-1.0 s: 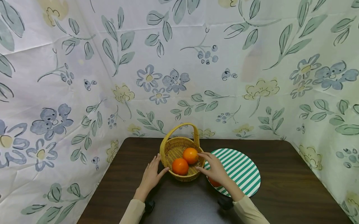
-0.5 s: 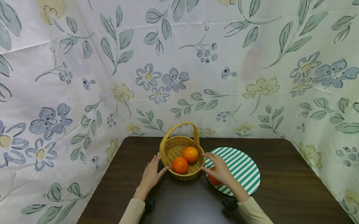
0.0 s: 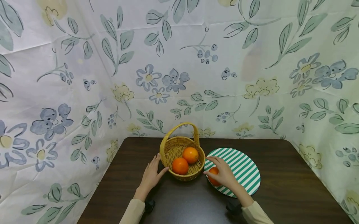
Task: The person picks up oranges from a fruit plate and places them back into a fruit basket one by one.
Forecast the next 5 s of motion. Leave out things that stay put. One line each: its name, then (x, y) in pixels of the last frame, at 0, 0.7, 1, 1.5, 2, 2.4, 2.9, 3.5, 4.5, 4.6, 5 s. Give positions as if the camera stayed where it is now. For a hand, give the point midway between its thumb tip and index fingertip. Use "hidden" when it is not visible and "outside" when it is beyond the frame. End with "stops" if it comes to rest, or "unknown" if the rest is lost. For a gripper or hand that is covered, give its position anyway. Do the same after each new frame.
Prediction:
orange: (215, 177) (215, 177) (216, 177) (217, 177) (215, 176) (213, 171) (211, 166) (205, 160) (195, 159) stops
right hand: (205, 166) (209, 171) (210, 173) (211, 175) (210, 173) (208, 169) (206, 164) (199, 158) (190, 157) stops

